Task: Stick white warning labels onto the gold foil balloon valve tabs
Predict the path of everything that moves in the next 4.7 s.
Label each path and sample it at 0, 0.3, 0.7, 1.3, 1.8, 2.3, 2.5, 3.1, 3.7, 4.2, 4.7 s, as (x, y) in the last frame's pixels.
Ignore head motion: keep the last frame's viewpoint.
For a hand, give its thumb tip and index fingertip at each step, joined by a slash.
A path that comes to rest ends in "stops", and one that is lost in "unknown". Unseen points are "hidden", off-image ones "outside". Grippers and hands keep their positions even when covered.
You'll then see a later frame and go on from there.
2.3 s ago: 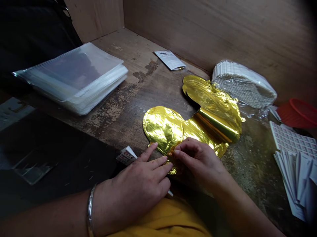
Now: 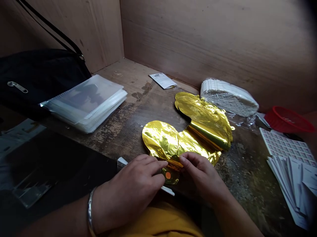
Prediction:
sheet of white CE warning labels: (123, 164) (126, 164) (120, 166) (119, 166) (124, 167) (123, 167) (122, 168) (121, 164) (160, 194) (147, 215) (142, 219)
gold foil balloon: (177, 144) (178, 143) (179, 143) (178, 142) (178, 143) (179, 142) (177, 143) (205, 114) (204, 119) stops
left hand: (159, 182)/(161, 184) (164, 181)/(167, 180) (155, 181)/(157, 186) (155, 182)/(155, 187) (161, 185)/(158, 189) (158, 186)/(158, 187) (159, 186)/(158, 188) (157, 183)/(160, 186) (159, 190)/(162, 187) (160, 192)/(158, 195) (163, 192)/(157, 195)
right hand: (179, 157)/(180, 166) (170, 179)/(173, 164) (170, 170)/(170, 172) (171, 159)/(170, 169) (173, 155)/(176, 167) (176, 156)/(177, 163) (181, 146)/(188, 161) (225, 108)/(225, 110) (172, 185)/(170, 188) (177, 188)/(171, 179) (175, 195)/(169, 189)

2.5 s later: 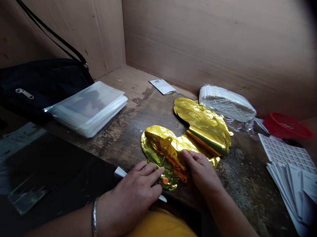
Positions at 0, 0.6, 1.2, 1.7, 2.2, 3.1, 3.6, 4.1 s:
sheet of white CE warning labels: (120, 173) (120, 169) (158, 201) (144, 222) (139, 226) (163, 203) (163, 201) (164, 201)
gold foil balloon: (176, 148) (204, 119) (203, 124) stops
small warning label: hidden hidden hidden hidden (164, 194) (170, 170) stops
left hand: (157, 193)/(156, 194) (156, 189)/(158, 192) (157, 197)/(160, 193) (158, 199)/(156, 201) (161, 199)/(155, 202) (155, 193)/(154, 198) (156, 192)/(155, 196) (156, 190)/(154, 196)
right hand: (180, 152)/(186, 167) (223, 114)/(223, 116) (170, 191)/(168, 195) (175, 194)/(169, 185) (173, 202)/(167, 195) (173, 168)/(174, 175) (171, 168)/(172, 173) (169, 168)/(171, 174)

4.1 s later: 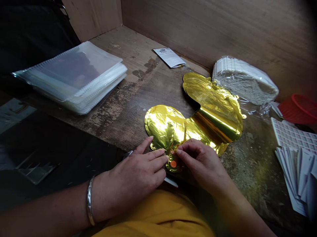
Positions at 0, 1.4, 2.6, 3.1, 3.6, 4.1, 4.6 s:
sheet of white CE warning labels: (170, 182) (169, 183) (178, 186) (180, 186) (164, 188) (158, 195) (154, 198)
gold foil balloon: (181, 131) (185, 134) (184, 128) (218, 101) (215, 104) stops
left hand: (162, 171)/(159, 177) (156, 173)/(156, 177) (170, 178)/(166, 178) (172, 175)/(174, 178) (173, 178)/(173, 176) (169, 183)/(165, 180) (172, 185)/(164, 184)
right hand: (177, 150)/(178, 156) (181, 162)/(176, 162) (180, 157)/(177, 148) (242, 106)/(240, 109) (183, 175)/(180, 177) (182, 178)/(176, 168) (182, 186)/(173, 181)

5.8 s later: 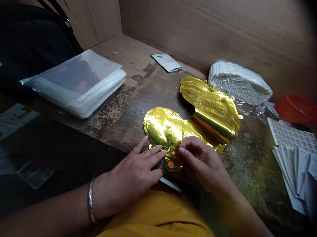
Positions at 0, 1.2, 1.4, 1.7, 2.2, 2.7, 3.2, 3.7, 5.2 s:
sheet of white CE warning labels: (169, 184) (170, 181) (169, 181) (167, 182) (160, 178) (176, 185) (180, 184) (177, 181) (165, 188)
gold foil balloon: (179, 132) (179, 132) (179, 132) (179, 132) (179, 132) (181, 132) (181, 129) (204, 106) (210, 105)
left hand: (157, 171)/(155, 175) (158, 170)/(157, 174) (162, 173)/(159, 175) (162, 173)/(159, 174) (153, 171)/(151, 174) (159, 175)/(157, 179) (168, 174)/(165, 176) (165, 173)/(167, 172) (171, 169)/(171, 180)
right hand: (180, 148)/(182, 153) (176, 148)/(177, 154) (174, 149)/(176, 155) (185, 142)/(192, 144) (168, 170)/(171, 157) (182, 150)/(180, 155) (182, 150)/(180, 152) (222, 100)/(222, 108) (182, 172)/(178, 169)

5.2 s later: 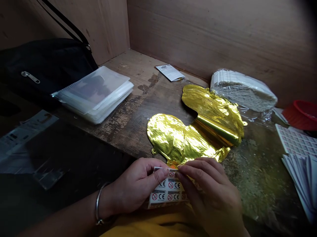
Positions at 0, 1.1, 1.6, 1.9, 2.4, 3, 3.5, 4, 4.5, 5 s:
sheet of white CE warning labels: (167, 188) (171, 186) (167, 183) (168, 182) (168, 182) (168, 181) (168, 181) (168, 181) (166, 181) (164, 181)
small warning label: (175, 173) (178, 157) (174, 158) (173, 158) (174, 157) (174, 156) (174, 157) (173, 157) (174, 157) hidden
left hand: (172, 171)/(173, 182) (165, 181)/(165, 184) (163, 178)/(163, 182) (164, 178)/(164, 181) (164, 178)/(164, 181) (164, 177)/(164, 180) (163, 177)/(165, 180) (164, 177)/(165, 179) (165, 177)/(162, 179) (164, 177)/(162, 178)
right hand: (183, 174)/(179, 172) (183, 155)/(185, 160) (177, 156)/(179, 160) (177, 156)/(178, 161) (177, 155)/(178, 159) (177, 155)/(178, 160) (176, 155)/(178, 160) (176, 155)/(177, 161) (175, 156)/(177, 161) (181, 166)/(175, 154)

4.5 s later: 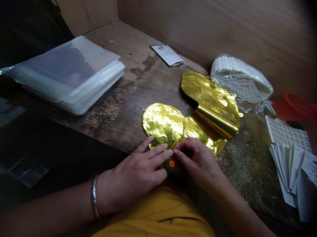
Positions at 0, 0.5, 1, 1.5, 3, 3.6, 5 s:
sheet of white CE warning labels: (164, 178) (162, 178) (159, 178) (156, 179) (182, 182) stops
gold foil balloon: (180, 129) (180, 129) (180, 129) (183, 132) (185, 125) (187, 126) (224, 103)
left hand: (164, 174)/(160, 176) (162, 173)/(160, 175) (154, 177)/(154, 177) (150, 178)/(154, 178) (174, 175)/(172, 180) (169, 175)/(168, 178) (175, 169)/(169, 167)
right hand: (174, 150)/(176, 156) (180, 161)/(175, 149) (174, 167)/(170, 160) (169, 168)/(170, 162) (182, 145)/(196, 157) (198, 133)/(198, 143) (195, 169)/(193, 173)

